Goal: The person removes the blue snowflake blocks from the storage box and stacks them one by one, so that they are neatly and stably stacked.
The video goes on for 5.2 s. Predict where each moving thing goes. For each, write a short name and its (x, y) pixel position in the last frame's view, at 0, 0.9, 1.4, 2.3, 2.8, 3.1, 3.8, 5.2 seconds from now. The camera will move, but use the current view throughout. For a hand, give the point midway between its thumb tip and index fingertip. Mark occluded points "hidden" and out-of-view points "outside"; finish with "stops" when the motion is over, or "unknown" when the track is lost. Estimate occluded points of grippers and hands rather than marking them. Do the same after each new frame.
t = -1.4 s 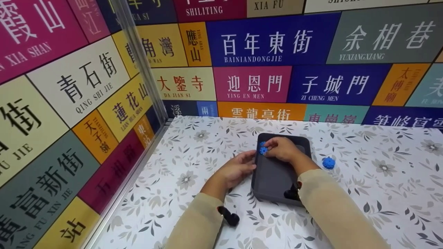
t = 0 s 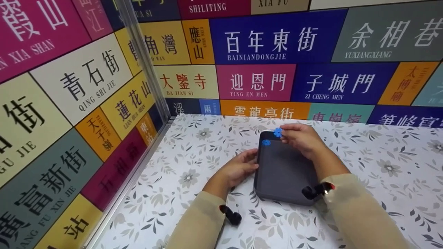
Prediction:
blue snowflake block: (278, 132) (331, 150) (333, 159) stops
right hand: (284, 127) (337, 144) (339, 152) (339, 148) (322, 144) (308, 140) (284, 127) (272, 137)

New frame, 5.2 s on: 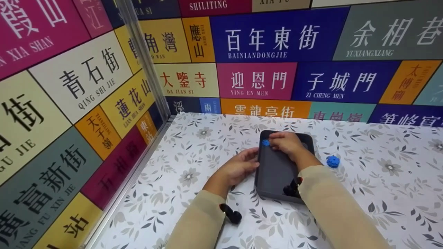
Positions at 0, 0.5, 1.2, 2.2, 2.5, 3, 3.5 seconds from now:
blue snowflake block: (266, 142) (265, 145) (267, 144) (274, 137) (293, 136) (332, 146) (336, 156)
right hand: (273, 136) (271, 141) (274, 137) (280, 130) (299, 129) (337, 139) (341, 149)

